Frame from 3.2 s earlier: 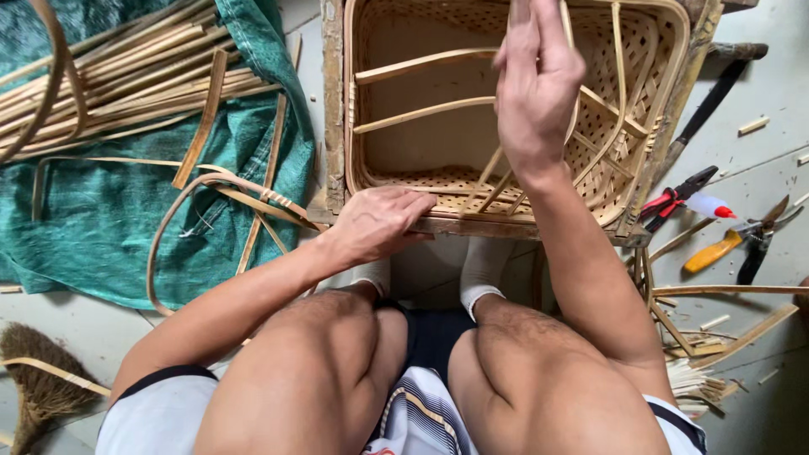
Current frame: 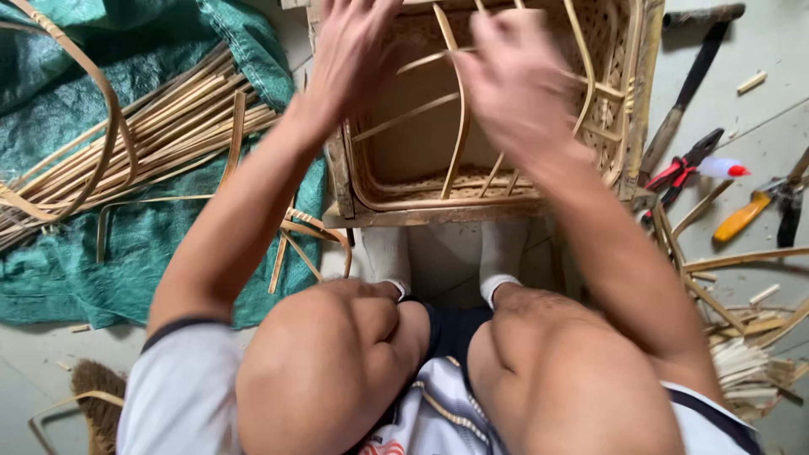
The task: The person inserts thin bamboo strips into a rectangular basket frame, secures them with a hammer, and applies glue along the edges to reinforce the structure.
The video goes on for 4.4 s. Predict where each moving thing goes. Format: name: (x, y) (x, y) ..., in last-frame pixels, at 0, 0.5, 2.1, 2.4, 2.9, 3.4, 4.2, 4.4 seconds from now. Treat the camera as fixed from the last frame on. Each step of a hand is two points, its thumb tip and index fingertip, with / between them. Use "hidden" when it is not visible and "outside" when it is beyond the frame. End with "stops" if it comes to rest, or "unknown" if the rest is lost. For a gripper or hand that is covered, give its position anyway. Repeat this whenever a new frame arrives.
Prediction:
wooden frame with woven basket: (487, 88) (463, 108) (483, 103) (482, 83) (466, 72) (472, 73) (485, 102) (476, 104)
ball-peen hammer: hidden (603, 278) (531, 22) outside outside (342, 51) outside outside
left hand: (406, 43)/outside (406, 239)/(412, 200) outside outside (343, 101)/(289, 55) (356, 149)/(307, 97) outside outside
right hand: (460, 56)/(480, 18) (639, 242)/(647, 231) (533, 45)/(532, 1) (486, 8)/outside (416, 2)/outside (349, 65)/(339, 31) outside outside

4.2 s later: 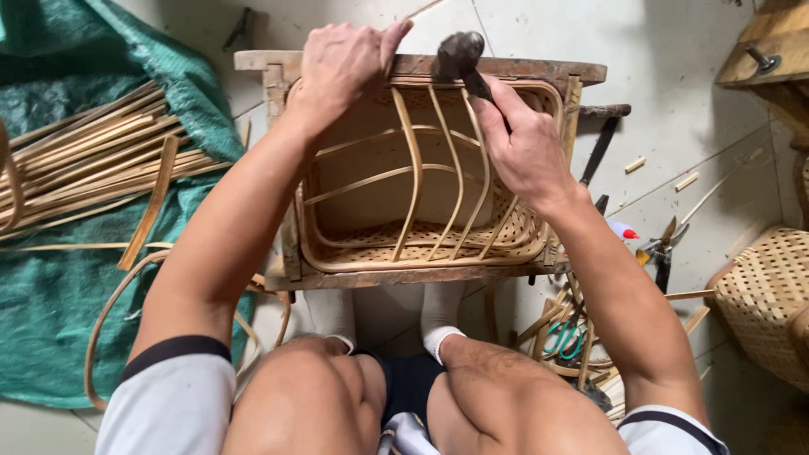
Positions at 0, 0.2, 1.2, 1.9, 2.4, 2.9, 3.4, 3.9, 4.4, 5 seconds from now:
wooden frame with woven basket: (423, 174) (416, 178) (421, 196) (427, 204) (430, 201) (427, 189) (422, 191) (400, 194) (414, 196) (422, 153)
ball-peen hammer: (487, 99) (534, 101) (596, 245) (576, 310) (535, 315) (441, 316) (317, 284) (479, 211) (610, 271) (537, 283)
left hand: (406, 25)/(367, 65) (396, 32)/(354, 73) (337, 305)/(374, 285) (351, 299)/(379, 287) (346, 301)/(381, 286) (294, 270)/(277, 227) (213, 256)/(262, 232) (301, 233)/(228, 180) (347, 109)/(318, 88) (319, 83)/(279, 74)
right hand: (483, 103)/(481, 72) (532, 104)/(530, 76) (589, 250)/(593, 218) (564, 309)/(569, 290) (531, 325)/(539, 297) (443, 329)/(430, 294) (326, 301)/(307, 265) (465, 218)/(470, 188) (591, 261)/(604, 244) (532, 265)/(516, 264)

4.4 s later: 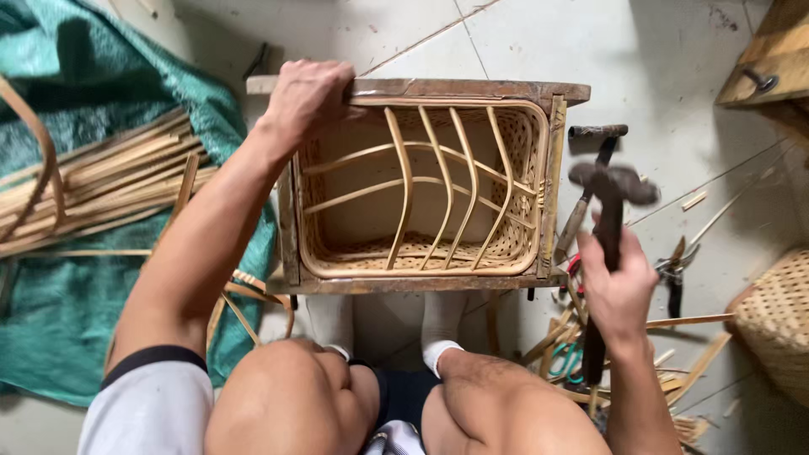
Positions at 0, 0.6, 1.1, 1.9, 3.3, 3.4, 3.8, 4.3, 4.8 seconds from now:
wooden frame with woven basket: (421, 187) (419, 143) (457, 122) (467, 138) (493, 112) (492, 107) (487, 108) (482, 126) (477, 120)
ball-peen hammer: (607, 246) (543, 273) (587, 155) (416, 256) (430, 86) (426, 83) (410, 192) (399, 230) (433, 197)
left hand: (362, 109)/(337, 90) (338, 86)/(303, 77) (346, 174)/(322, 170) (369, 208)/(351, 169) (393, 167)/(358, 112) (392, 164)/(359, 109) (347, 228)/(354, 203) (338, 237)/(348, 212) (366, 257)/(347, 212)
right hand: (587, 236)/(600, 221) (536, 253)/(522, 254) (613, 59)/(596, 85) (427, 203)/(401, 221) (420, 90)/(423, 82) (419, 89)/(422, 86) (407, 203)/(406, 188) (397, 244)/(395, 214) (430, 211)/(430, 182)

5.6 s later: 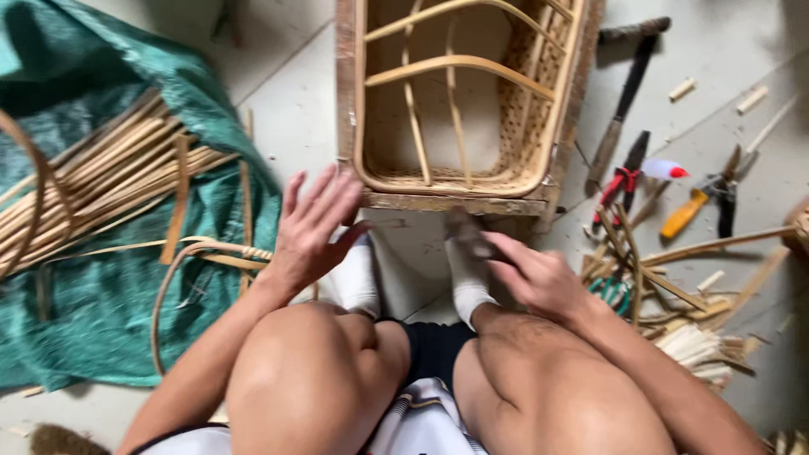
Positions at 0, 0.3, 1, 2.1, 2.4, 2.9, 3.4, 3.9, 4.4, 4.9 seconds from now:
wooden frame with woven basket: (461, 70) (453, 81) (451, 68) (445, 63) (444, 59) (442, 59) (446, 57) (436, 76) (458, 52) (453, 61)
ball-peen hammer: (496, 255) (553, 261) (587, 207) (578, 216) (587, 182) (624, 36) outside outside outside (613, 235)
left hand: (365, 222)/(355, 184) (382, 209)/(408, 186) (397, 207)/(398, 174) (360, 205)/(394, 185) (334, 170)/(328, 143) (338, 118)/(330, 93) (340, 112)/(333, 89) (337, 111)/(330, 89) (327, 116)/(331, 94) (382, 226)/(378, 186)
right hand: (494, 267)/(492, 233) (545, 269)/(542, 246) (541, 155)/(533, 192) (565, 217)/(566, 209) (574, 170)/(571, 151) outside outside outside outside (605, 229)/(612, 215)

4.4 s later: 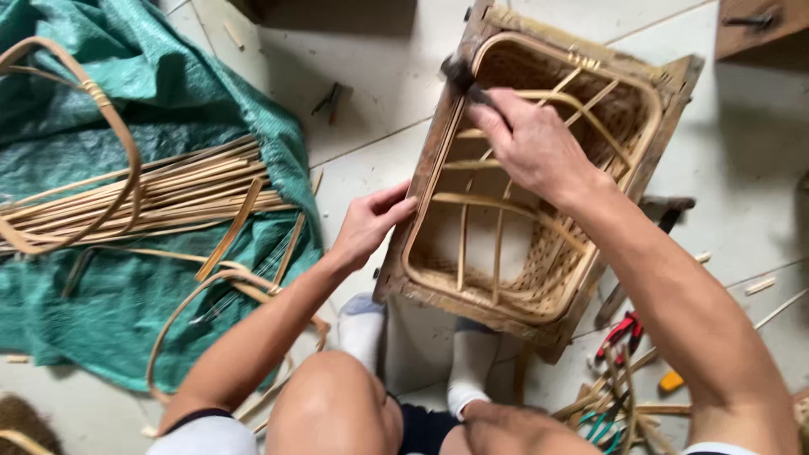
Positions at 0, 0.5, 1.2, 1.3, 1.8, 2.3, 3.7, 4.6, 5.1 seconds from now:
wooden frame with woven basket: (531, 179) (525, 185) (500, 189) (499, 190) (501, 181) (493, 205) (481, 200) (481, 204) (475, 203)
ball-peen hammer: (490, 107) (635, 364) (540, 368) stops
glue bottle with red nozzle: (663, 316) (663, 316) (663, 316) (663, 316) (739, 294) (564, 139) (537, 98) (571, 113) (600, 117)
left hand: (411, 202)/(414, 182) (428, 304)/(438, 269) (430, 303)/(428, 283) (431, 303)/(430, 283) (425, 307)/(431, 281) (402, 172)/(401, 149) (426, 96)/(401, 50) (423, 98)/(400, 50) (419, 97)/(402, 49)
right hand: (483, 108)/(481, 117) (630, 356)/(636, 344) (585, 352)/(592, 349) (627, 337)/(653, 337) (732, 291)/(724, 278) (558, 161)/(574, 128) (530, 120)/(548, 93) (563, 133)/(584, 105) (592, 132)/(612, 113)

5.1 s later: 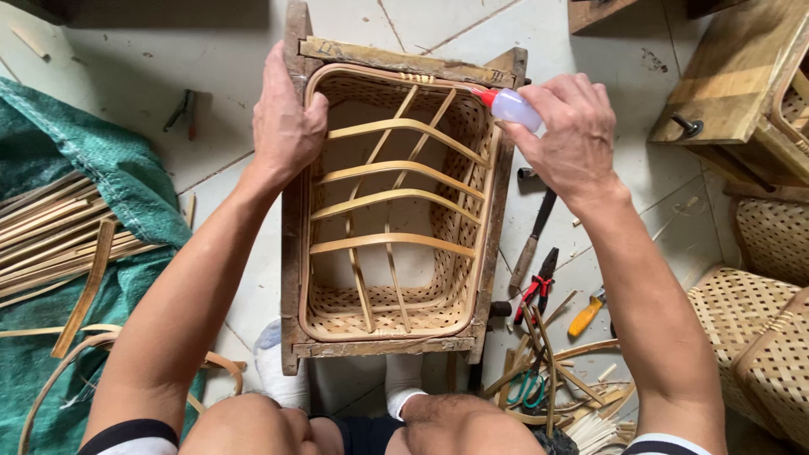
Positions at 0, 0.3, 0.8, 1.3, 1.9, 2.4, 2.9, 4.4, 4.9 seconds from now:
glue bottle with red nozzle: (513, 109) (524, 112) (547, 122) (514, 195) (510, 221) (504, 233) (503, 252) (490, 336) (494, 354)
left hand: (312, 95)/(279, 36) (314, 94)/(280, 38) (311, 95)/(283, 37) (307, 93)/(288, 38) (309, 91)/(284, 37) (304, 92)/(284, 41) (302, 89)/(290, 64) unknown
right hand: (507, 121)/(525, 100) (516, 124)/(534, 102) (538, 134)/(556, 112) (519, 193)/(506, 202) (514, 219)/(501, 228) (509, 229)/(497, 243) (506, 248)/(496, 259) (489, 331)/(486, 343) (491, 349)/(488, 359)

